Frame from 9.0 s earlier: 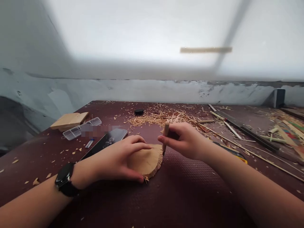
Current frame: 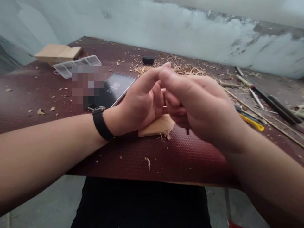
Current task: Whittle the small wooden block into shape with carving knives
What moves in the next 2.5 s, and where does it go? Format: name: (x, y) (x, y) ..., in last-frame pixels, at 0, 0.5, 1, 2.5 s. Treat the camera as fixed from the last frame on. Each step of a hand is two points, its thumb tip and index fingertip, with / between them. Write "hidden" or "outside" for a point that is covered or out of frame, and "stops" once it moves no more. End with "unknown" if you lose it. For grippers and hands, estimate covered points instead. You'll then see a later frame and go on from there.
small rounded wooden block: (157, 125) (157, 125) (156, 122) (144, 129)
carving knife with pale wooden handle: (183, 118) (173, 132) (171, 139) (182, 126)
left hand: (171, 54)/(180, 90) (177, 100)/(175, 103) (176, 115)/(172, 110) (165, 109)/(152, 106)
right hand: (156, 80)/(186, 110) (166, 135)/(177, 138) (167, 145)/(180, 148) (173, 131)/(190, 136)

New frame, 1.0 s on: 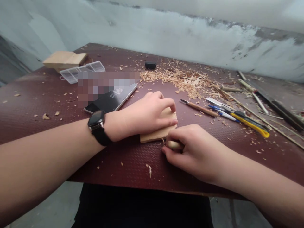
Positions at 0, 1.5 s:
small rounded wooden block: (158, 127) (146, 134)
carving knife with pale wooden handle: (173, 145) (184, 132)
left hand: (178, 121)/(174, 115) (167, 114)/(154, 110)
right hand: (169, 151)/(182, 155) (175, 137)/(193, 142)

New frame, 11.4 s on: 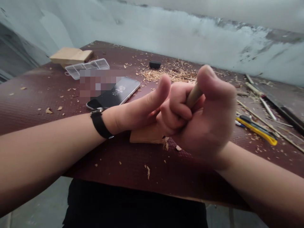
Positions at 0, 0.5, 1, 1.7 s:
carving knife with pale wooden handle: (191, 100) (181, 105) (172, 103) (169, 107)
right hand: (182, 69)/(197, 119) (163, 69)/(183, 125) (159, 78)/(175, 123) (149, 78)/(170, 122)

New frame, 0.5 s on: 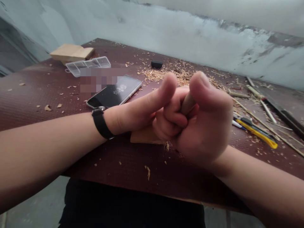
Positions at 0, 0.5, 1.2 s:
carving knife with pale wooden handle: (187, 106) (177, 103) (174, 107)
right hand: (170, 68)/(188, 126) (165, 77)/(178, 123) (154, 77)/(174, 123)

